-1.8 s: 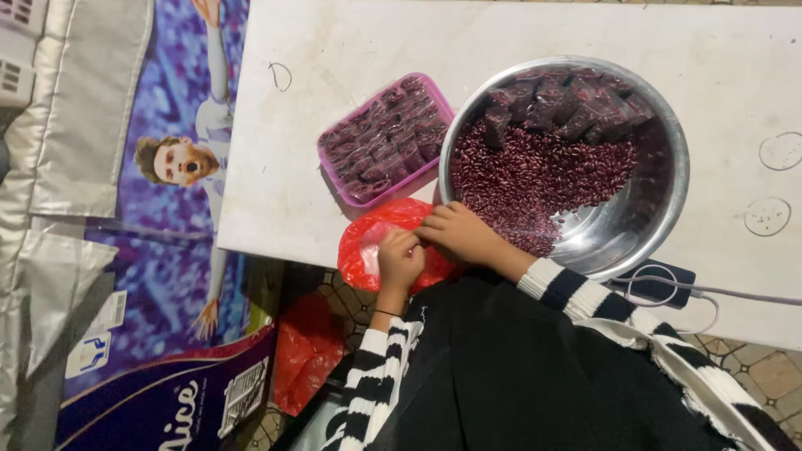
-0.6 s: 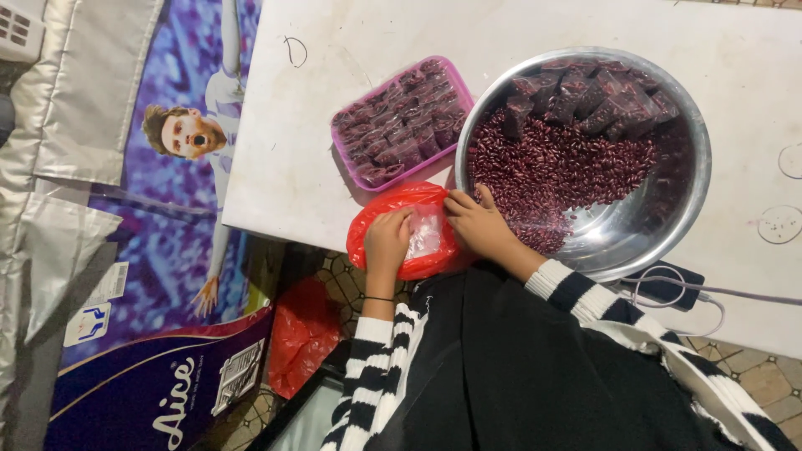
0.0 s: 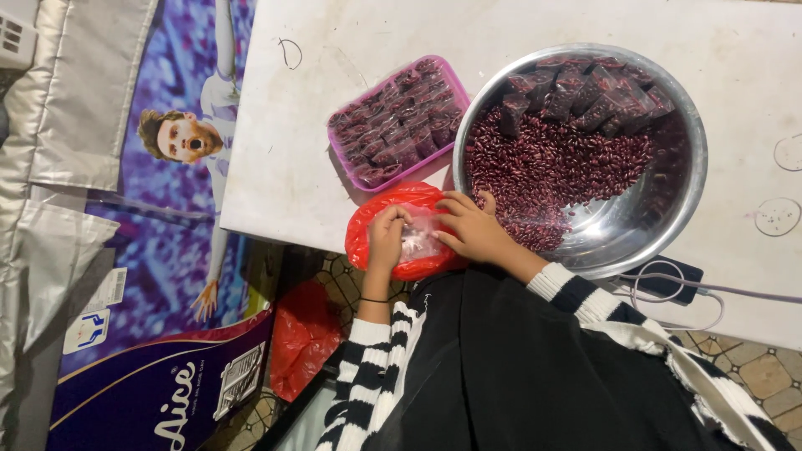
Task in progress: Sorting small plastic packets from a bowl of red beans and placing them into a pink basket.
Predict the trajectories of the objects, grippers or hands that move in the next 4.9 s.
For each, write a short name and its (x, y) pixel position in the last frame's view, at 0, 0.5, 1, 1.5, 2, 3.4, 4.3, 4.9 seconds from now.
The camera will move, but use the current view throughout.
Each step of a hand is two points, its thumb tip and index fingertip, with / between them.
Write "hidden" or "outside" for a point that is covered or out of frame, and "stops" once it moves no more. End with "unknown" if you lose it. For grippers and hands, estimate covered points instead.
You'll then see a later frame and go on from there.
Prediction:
small clear plastic packet: (419, 227) (469, 210) (547, 214) (551, 229) (548, 220) (540, 237) (543, 239) (549, 228)
left hand: (402, 220)/(411, 223) (462, 211)/(456, 205) (552, 227)/(543, 224) (543, 230)/(541, 229) (542, 228)/(545, 227) (546, 263)/(561, 216) (547, 253)/(557, 226) (539, 253)/(544, 227)
right hand: (436, 234)/(436, 222) (480, 220)/(483, 213) (548, 232)/(570, 212) (540, 239)/(554, 216) (547, 226)/(561, 211) (548, 237)/(561, 204) (545, 239)/(562, 201) (535, 236)/(550, 200)

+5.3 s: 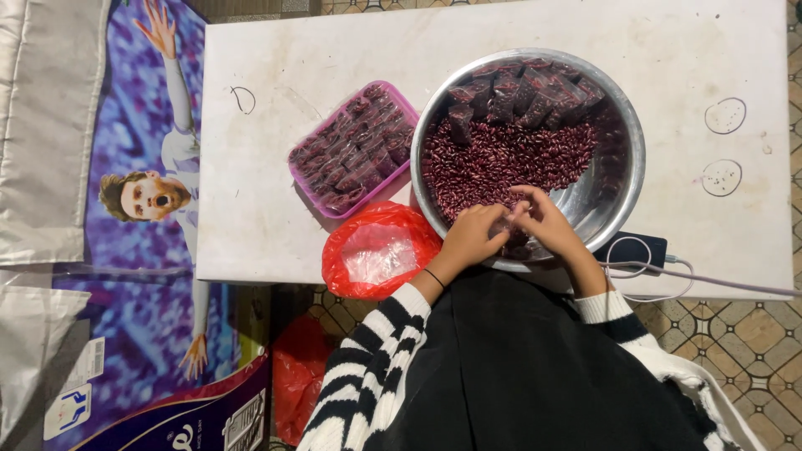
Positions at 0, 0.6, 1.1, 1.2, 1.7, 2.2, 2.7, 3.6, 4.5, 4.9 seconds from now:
right hand: (507, 220)/(510, 187) (510, 249)/(510, 235) (508, 228)/(507, 216) (508, 226)/(506, 215) (516, 222)/(503, 206) (519, 213)/(517, 184) (514, 247)/(514, 234) (507, 228)/(502, 215) (500, 233)/(490, 204) (524, 230)/(513, 218)

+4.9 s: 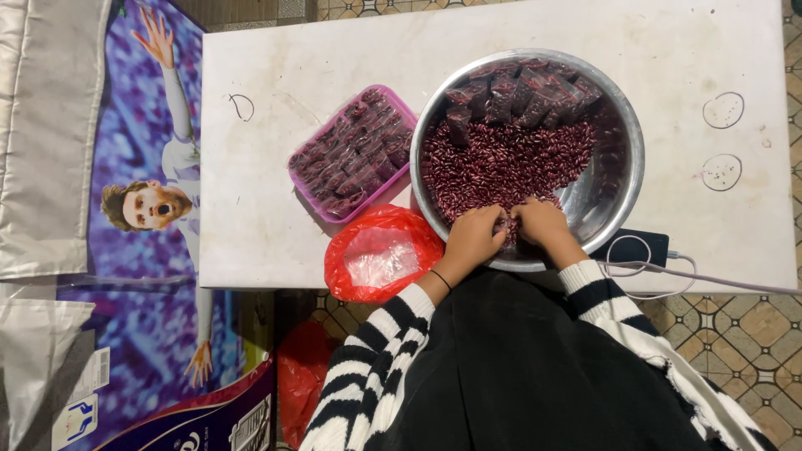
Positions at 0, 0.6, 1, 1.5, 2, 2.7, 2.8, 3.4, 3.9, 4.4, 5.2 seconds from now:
right hand: (524, 229)/(513, 217) (507, 232)/(501, 222) (534, 211)/(537, 187) (509, 231)/(502, 219) (523, 242)/(523, 222) (524, 244)/(527, 240) (523, 242)/(526, 237) (505, 225)/(504, 217) (506, 220)/(502, 213) (509, 226)/(505, 208) (504, 234)/(508, 208)

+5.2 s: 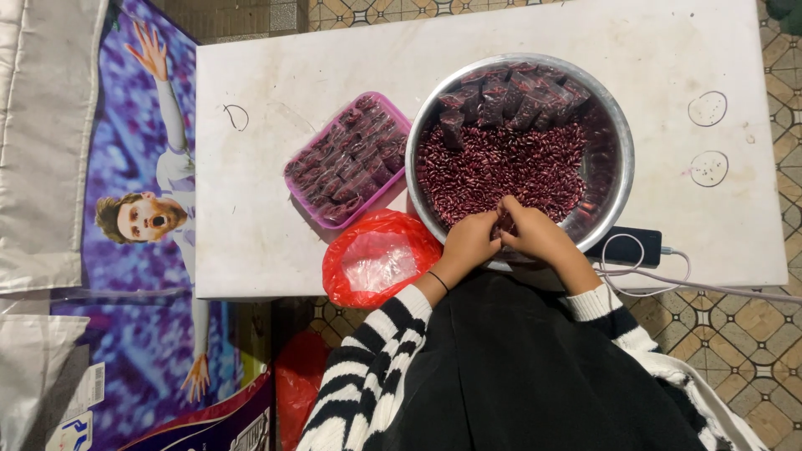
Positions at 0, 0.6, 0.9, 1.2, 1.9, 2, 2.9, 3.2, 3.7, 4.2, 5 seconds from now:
left hand: (504, 239)/(497, 225) (496, 240)/(496, 221) (494, 236)/(493, 210) (492, 237)/(492, 215) (511, 237)/(494, 191) (502, 236)/(499, 207) (509, 234)/(502, 211) (504, 229)/(499, 217) (502, 233)/(497, 219) (501, 232)/(493, 220) (507, 236)/(500, 219)
right hand: (498, 237)/(501, 211) (498, 235)/(497, 209) (497, 226)/(499, 206) (507, 221)/(507, 204) (518, 208)/(531, 201) (505, 220)/(513, 209) (505, 253)/(510, 243) (503, 241)/(505, 233) (503, 217)/(501, 207) (509, 213)/(497, 202) (514, 252)/(514, 243)

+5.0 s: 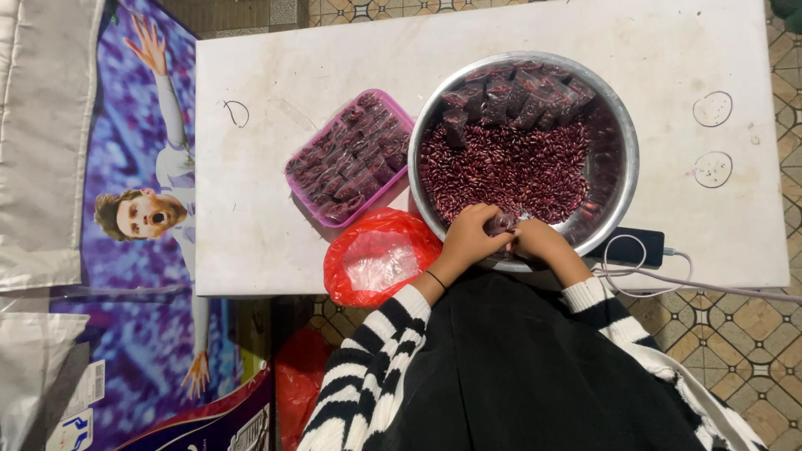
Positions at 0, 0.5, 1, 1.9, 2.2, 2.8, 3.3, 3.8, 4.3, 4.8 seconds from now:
right hand: (515, 252)/(514, 243) (515, 249)/(513, 245) (505, 251)/(512, 241) (502, 220)/(497, 210) (508, 216)/(493, 209) (496, 248)/(497, 234) (509, 249)/(508, 239) (504, 221)/(497, 215) (506, 208)/(501, 198) (515, 248)/(514, 230)

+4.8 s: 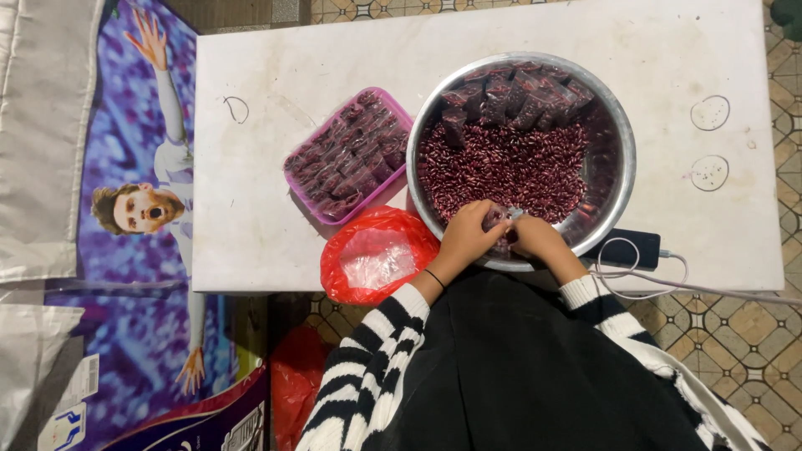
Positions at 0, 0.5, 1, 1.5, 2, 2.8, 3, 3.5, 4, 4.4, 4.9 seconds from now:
small clear plastic packet: (495, 218) (495, 217) (492, 217) (490, 220) (495, 220) (495, 219) (494, 219) (497, 217) (495, 216) (495, 216) (474, 210)
left hand: (508, 225)/(498, 212) (506, 225)/(496, 212) (499, 226)/(495, 210) (493, 226)/(491, 214) (491, 231)/(494, 216) (506, 225)/(497, 213) (507, 224)/(496, 213) (508, 224)/(497, 213) (504, 226)/(497, 211) (501, 226)/(496, 211) (491, 206)/(484, 198)
right hand: (512, 249)/(511, 231) (503, 241)/(508, 234) (504, 205)/(502, 192) (496, 217)/(492, 208) (500, 230)/(491, 215) (511, 209)/(511, 190) (509, 244)/(512, 215) (511, 248)/(511, 241) (507, 211)/(507, 202) (508, 213)/(498, 203) (510, 237)/(507, 214)

